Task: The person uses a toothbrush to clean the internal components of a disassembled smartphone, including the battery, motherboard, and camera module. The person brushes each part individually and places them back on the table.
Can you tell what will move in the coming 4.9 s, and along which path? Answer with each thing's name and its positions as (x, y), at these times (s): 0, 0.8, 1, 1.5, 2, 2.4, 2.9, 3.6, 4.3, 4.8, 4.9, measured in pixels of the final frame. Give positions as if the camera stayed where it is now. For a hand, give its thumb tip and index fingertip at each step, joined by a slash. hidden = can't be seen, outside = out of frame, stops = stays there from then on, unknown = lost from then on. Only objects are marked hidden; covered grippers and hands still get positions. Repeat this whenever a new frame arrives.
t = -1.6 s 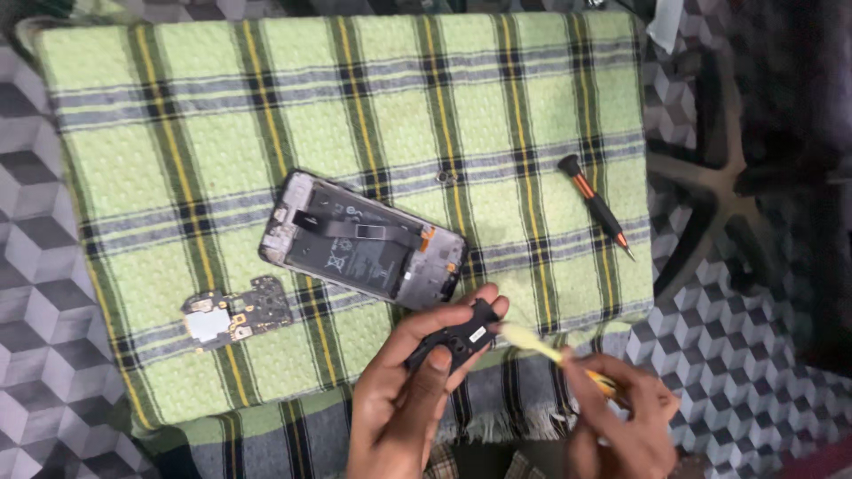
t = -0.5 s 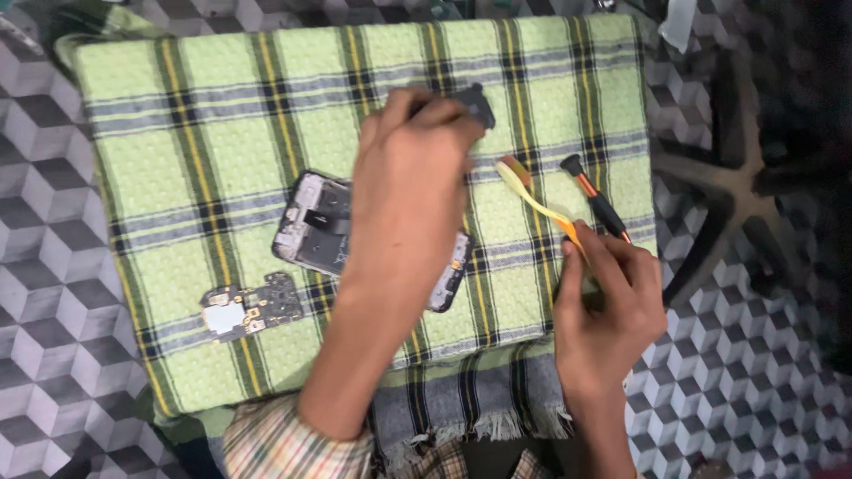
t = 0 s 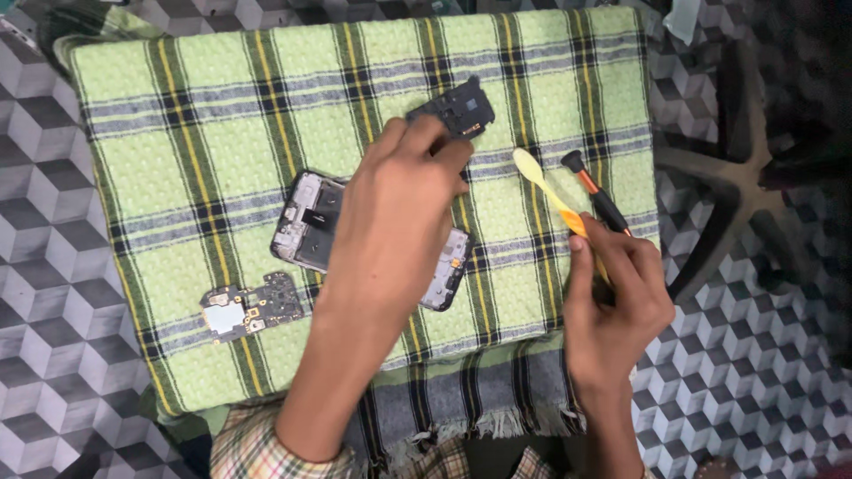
yellow toothbrush: (568, 217) (539, 299) (543, 309) (567, 306) (582, 309) (530, 319) (586, 325) (734, 228) (740, 246) (702, 240) (697, 240)
opened smartphone body: (333, 229) (406, 288) (420, 281) (411, 268) (393, 283) (420, 267) (430, 274) (396, 292) (181, 376) (97, 437) (118, 440)
black and orange screwdriver: (599, 198) (599, 198) (599, 198) (599, 198) (599, 198) (599, 198) (599, 198) (646, 204) (620, 220) (597, 221) (597, 220)
left hand: (439, 190)/(459, 159) (422, 353)/(373, 229) (439, 322)/(377, 226) (411, 334)/(452, 276) (356, 314)/(392, 273) (450, 312)/(418, 233) (465, 320)/(410, 238) (404, 353)/(320, 257) (128, 397)/(169, 364) (79, 429)/(111, 432) (68, 447)/(101, 443)
right hand: (585, 238)/(592, 219) (560, 325)/(552, 293) (559, 328)/(551, 299) (580, 334)/(573, 300) (596, 338)/(593, 307) (540, 357)/(542, 315) (585, 354)/(598, 304) (644, 233)/(651, 224) (645, 247)/(650, 233) (612, 252)/(625, 241) (611, 249)/(624, 239)

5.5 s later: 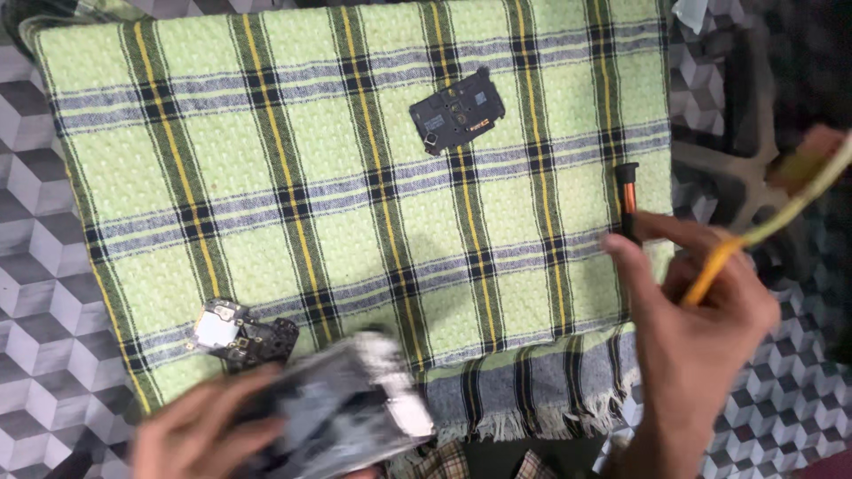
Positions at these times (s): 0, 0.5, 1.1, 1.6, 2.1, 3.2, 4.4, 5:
yellow toothbrush: (745, 241) (508, 81) (581, 156) (563, 176) (770, 202) (734, 310) (771, 320) (764, 321)
opened smartphone body: (333, 415) (400, 393) (397, 393) (402, 392) (460, 416) (451, 291) stops
black plastic phone cover plate: (455, 113) (458, 103) (537, 149) (541, 141) stops
phone motherboard: (244, 334) (244, 334) (244, 334) (244, 334) (244, 334) (244, 334) (111, 367) (194, 357)
tiny camera module piece: (431, 140) (431, 140) (431, 140) (521, 174) (630, 169) (619, 240) (659, 247) (653, 252)
left hand: (269, 443)/(272, 413) (432, 440)/(379, 399) (429, 437)/(382, 397) (434, 434)/(389, 392) (493, 458)/(436, 413) (432, 356)/(342, 268) (102, 382)/(77, 334) (174, 376)/(169, 347)
right hand: (604, 231)/(645, 202) (431, 150)/(494, 64) (522, 195)/(545, 156) (530, 193)/(544, 163) (653, 182)/(657, 176) (632, 253)/(642, 255) (673, 266)/(682, 266) (668, 269)/(677, 268)

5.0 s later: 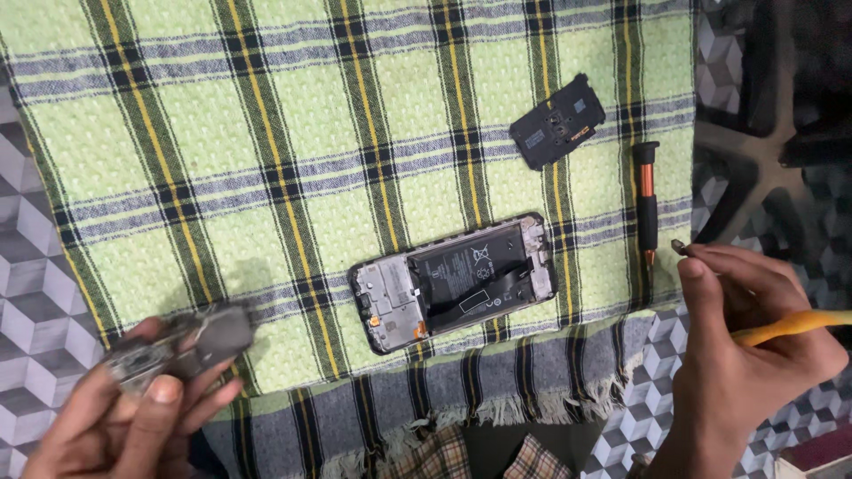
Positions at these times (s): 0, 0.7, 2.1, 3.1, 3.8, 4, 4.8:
yellow toothbrush: (796, 323) (765, 329) (673, 306) (701, 298) (730, 191) (596, 111) (798, 241)
black plastic phone cover plate: (558, 122) (558, 122) (582, 116) (488, 113) (510, 79) stops
phone motherboard: (180, 349) (227, 324) (227, 335) stops
tiny camera module piece: (679, 247) (626, 269) (582, 247) stops
left hand: (158, 369)/(154, 337) (179, 371)/(172, 323) (564, 191)/(556, 103) (466, 153)/(488, 108) (499, 153)/(516, 74) (396, 247)/(379, 183) (180, 433)/(180, 397)
right hand: (690, 262)/(700, 262) (635, 277)/(640, 273) (584, 273)/(611, 244) (583, 267)/(616, 232) (613, 193)/(630, 172) (569, 142)/(573, 119) (695, 221)/(697, 219)

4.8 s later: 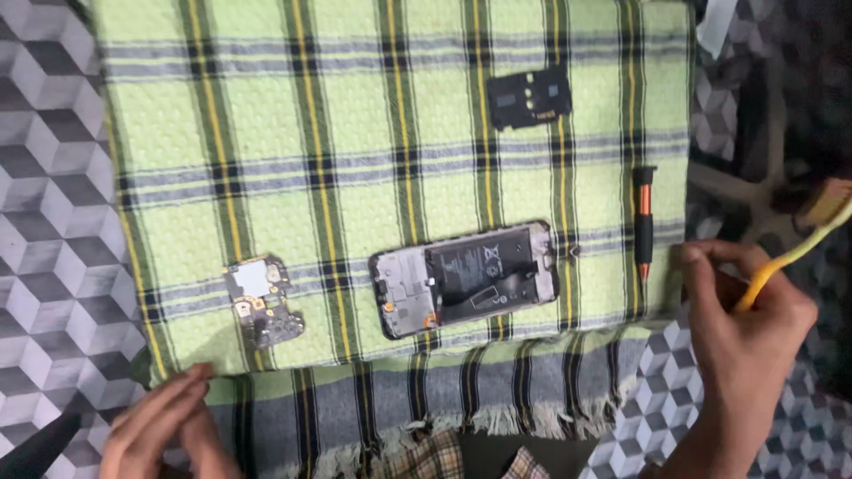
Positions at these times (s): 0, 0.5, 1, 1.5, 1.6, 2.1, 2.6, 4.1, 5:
yellow toothbrush: (779, 262) (778, 252) (733, 75) (704, 83) (705, 82) (759, 88) (623, 139) (566, 304) (574, 285)
opened smartphone body: (463, 279) (463, 279) (463, 279) (463, 279) (463, 279) (463, 279) (463, 279) (481, 272) (481, 270)
black plastic phone cover plate: (528, 98) (528, 98) (528, 98) (528, 98) (528, 98) (528, 98) (567, 119) (615, 154) (615, 154)
phone motherboard: (264, 302) (264, 302) (264, 302) (264, 302) (264, 302) (264, 302) (293, 306) (294, 285) (294, 285)
left hand: (187, 427)/(191, 392) (185, 420)/(197, 378) (222, 365)/(213, 359) (228, 355)/(224, 351) (228, 354)/(224, 349) (242, 361)/(236, 361) (323, 347)/(291, 313) (524, 326)/(548, 274) (528, 320)/(539, 275)
right hand: (688, 243)/(691, 242) (685, 240)/(686, 236) (664, 99)/(667, 98) (642, 103)/(638, 92) (644, 106)/(639, 92) (688, 113)/(683, 76) (602, 159)/(592, 107) (580, 334)/(584, 296) (594, 324)/(588, 295)

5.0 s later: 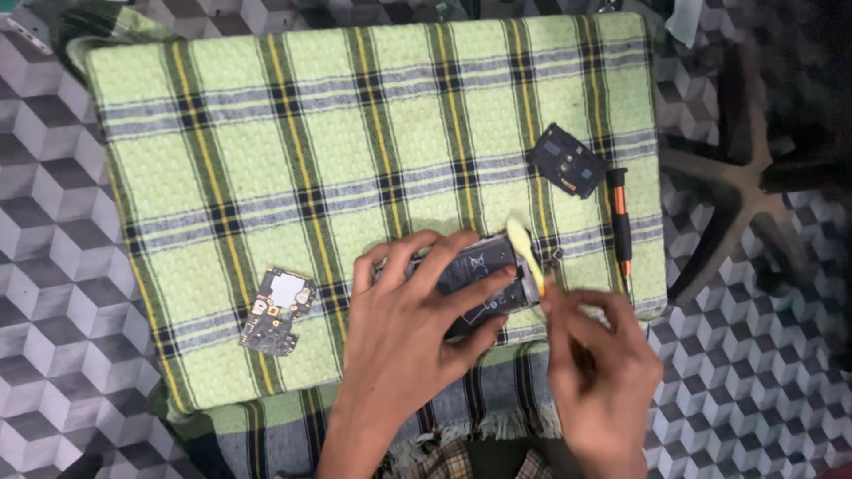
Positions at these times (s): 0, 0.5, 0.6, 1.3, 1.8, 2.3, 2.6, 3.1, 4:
yellow toothbrush: (542, 289) (556, 293) (553, 288) (558, 341) (557, 340) (555, 328) (560, 331) (735, 302) (671, 237)
right hand: (563, 323)/(555, 297) (569, 315)/(561, 292) (570, 317)/(563, 285) (565, 365)/(561, 345) (564, 362)/(560, 340) (561, 351)/(564, 329) (568, 355)/(565, 336) (694, 304)/(703, 282) (662, 251)/(655, 243)

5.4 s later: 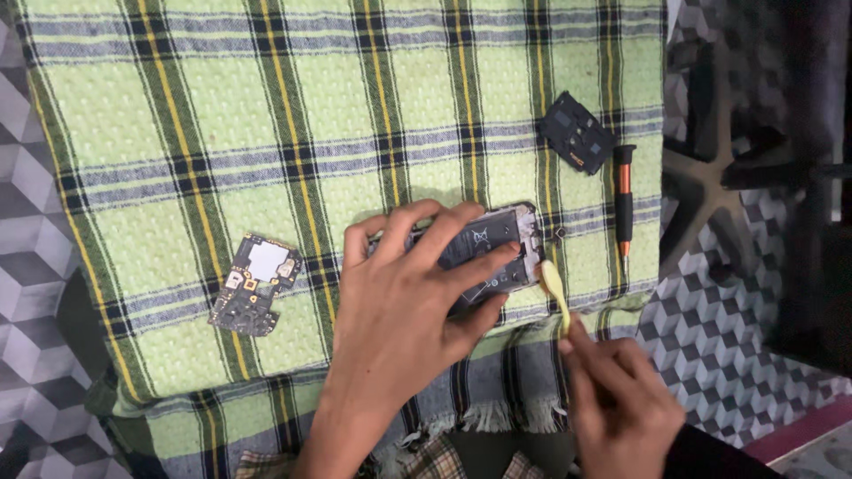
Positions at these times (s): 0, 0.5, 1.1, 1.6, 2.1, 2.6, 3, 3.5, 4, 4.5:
yellow toothbrush: (566, 327) (551, 293) (553, 289) (544, 289) (546, 300) (553, 300) (568, 271) (598, 257) (620, 245) (613, 236)
opened smartphone body: (455, 261) (455, 263) (453, 268) (453, 263) (454, 264) (460, 262) (474, 259) (464, 269) (461, 265) (453, 267)
left hand: (501, 305)/(507, 260) (507, 305)/(509, 263) (504, 306)/(504, 262) (509, 304)/(511, 262) (506, 303)/(507, 264) (510, 303)/(512, 261) (501, 317)/(507, 197) (506, 312)/(490, 206) stops
right hand: (575, 356)/(582, 327) (570, 344)/(567, 310) (559, 328)/(560, 293) (555, 328)/(549, 292) (561, 330)/(558, 296) (567, 330)/(564, 298) (586, 314)/(580, 270) (618, 285)/(612, 258) (642, 252)/(629, 235) (637, 236)/(624, 235)

